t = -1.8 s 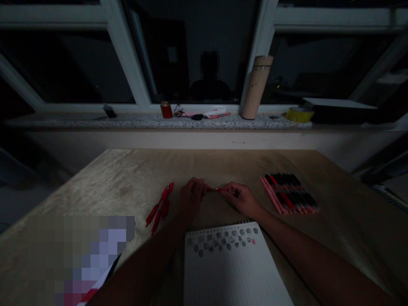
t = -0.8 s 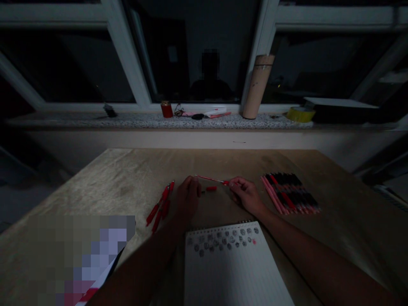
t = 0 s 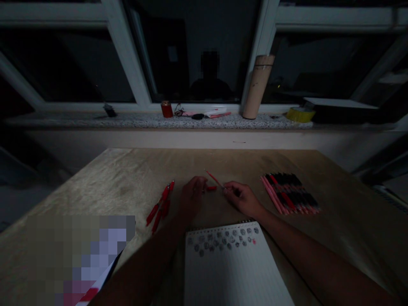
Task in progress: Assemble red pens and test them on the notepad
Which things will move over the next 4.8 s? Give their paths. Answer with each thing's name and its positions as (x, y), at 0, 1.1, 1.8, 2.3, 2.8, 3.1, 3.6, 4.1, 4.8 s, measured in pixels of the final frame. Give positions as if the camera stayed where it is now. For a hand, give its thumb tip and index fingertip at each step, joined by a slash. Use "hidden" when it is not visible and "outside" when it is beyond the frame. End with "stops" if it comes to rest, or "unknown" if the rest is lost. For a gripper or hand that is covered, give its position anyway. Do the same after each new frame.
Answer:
red pen body: (229, 192) (244, 182) (238, 183) (236, 186) (234, 185) (231, 188) stops
thin red ink refill: (215, 179) (239, 165) (229, 171) (224, 175) (221, 177) (216, 181) (215, 182) (214, 182) (216, 187)
left hand: (202, 179)/(207, 185) (182, 177)/(189, 174) (190, 189)/(192, 190) (193, 190)/(196, 191) (200, 180)/(202, 178) (203, 179)/(203, 177) (203, 180)/(203, 178) (203, 180)/(204, 178) (209, 185)/(209, 183)
right hand: (224, 192)/(222, 193) (245, 182)/(242, 183) (239, 184)/(235, 186) (237, 186)/(233, 189) (235, 187)/(231, 189) (232, 191)/(227, 191) (232, 192)/(227, 191) (232, 192)/(228, 192) (229, 195)/(225, 195)

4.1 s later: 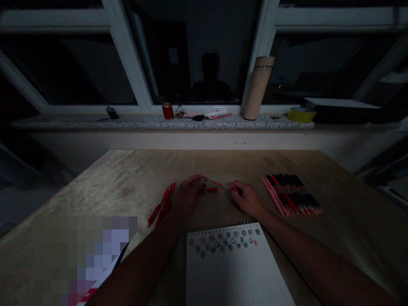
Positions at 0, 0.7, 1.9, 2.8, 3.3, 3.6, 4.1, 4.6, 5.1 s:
red pen grip section: (212, 190) (213, 190) (204, 180) (201, 177) (199, 174) (200, 176) (200, 179) stops
left hand: (204, 181)/(205, 179) (210, 186)/(210, 184) (205, 182)/(206, 179) (201, 179)/(203, 177) (199, 176)/(199, 175) stops

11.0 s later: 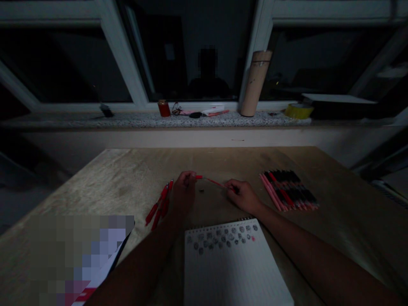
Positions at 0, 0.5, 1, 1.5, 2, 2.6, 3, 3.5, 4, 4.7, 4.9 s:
thin red ink refill: (215, 183) (213, 186) (213, 189) (213, 190) (213, 191) (212, 191) (212, 191) (214, 184) (213, 185) (214, 185) hidden
red pen grip section: (198, 177) (199, 178) (198, 177) (198, 177) (199, 178) (201, 179) (201, 180) (196, 178) (199, 179) (207, 183) (211, 185)
left hand: (194, 174)/(195, 177) (196, 174)/(196, 177) (195, 174)/(196, 177) (195, 174)/(197, 178) (196, 174)/(198, 178) (199, 175)/(200, 179) (199, 176)/(201, 179) (192, 173)/(196, 177) (196, 174)/(198, 178) (202, 177)/(204, 181) (209, 182)/(207, 183)
right hand: (228, 191)/(224, 191) (227, 194)/(223, 194) (226, 197)/(222, 197) (227, 197)/(223, 197) (226, 198)/(222, 198) (227, 198)/(222, 198) (226, 199)/(222, 200) (227, 192)/(224, 192) stops

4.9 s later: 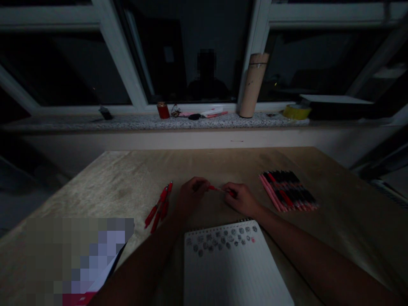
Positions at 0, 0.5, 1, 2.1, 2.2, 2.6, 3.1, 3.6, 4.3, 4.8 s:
red pen body: (228, 191) (230, 188) (231, 188) (229, 191) (228, 191) (226, 190) (223, 193) (223, 192) (217, 190) (217, 188)
red pen grip section: (210, 187) (215, 182) (216, 183) (213, 186) (212, 185) (210, 184) (207, 183) (205, 180) (199, 180) (196, 178)
left hand: (208, 184)/(207, 184) (203, 190)/(203, 178) (202, 188)/(203, 187) (203, 186)/(206, 184) (203, 185)/(206, 183) (204, 183)/(205, 183) (203, 178)/(208, 182) (197, 177)/(202, 178) (193, 176)/(196, 177) (191, 176)/(194, 177)
right hand: (227, 195)/(222, 195) (229, 191)/(224, 191) (229, 191)/(226, 191) (228, 194)/(223, 193) (228, 195)/(222, 194) (223, 192)/(217, 193) (219, 189)/(216, 194) (219, 186)/(218, 196) (214, 193)/(215, 195) (214, 191)/(214, 190)

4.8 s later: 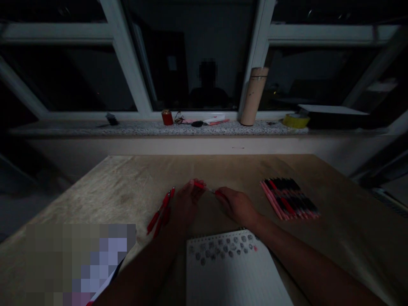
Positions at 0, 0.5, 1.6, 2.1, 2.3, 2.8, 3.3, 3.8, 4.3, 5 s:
red pen body: (220, 195) (220, 195) (218, 193) (222, 188) (232, 180) (254, 190) (255, 189) (254, 198) (252, 231) (240, 247)
red pen grip section: (200, 184) (200, 185) (196, 184) (201, 183) (210, 183) (241, 202) (240, 202) (236, 210) (225, 248) hidden
small metal pen tip: hidden hidden hidden hidden hidden (235, 206) (234, 207) (226, 216) (216, 252) hidden
left hand: (194, 182)/(197, 183) (195, 182)/(198, 183) (189, 181)/(192, 181) (195, 182)/(199, 182) (205, 185)/(209, 184) (224, 207)/(224, 203) (224, 210)/(225, 207) (226, 216)/(228, 214) (229, 230)/(233, 222) (233, 225)/(230, 220)
right hand: (217, 198)/(217, 197) (218, 200)/(218, 199) (222, 198)/(220, 198) (227, 187)/(233, 199) (238, 177)/(235, 182) (260, 174)/(263, 189) (267, 171)/(263, 190) (256, 179)/(248, 199) (228, 240)/(228, 244) (210, 264)/(220, 267)

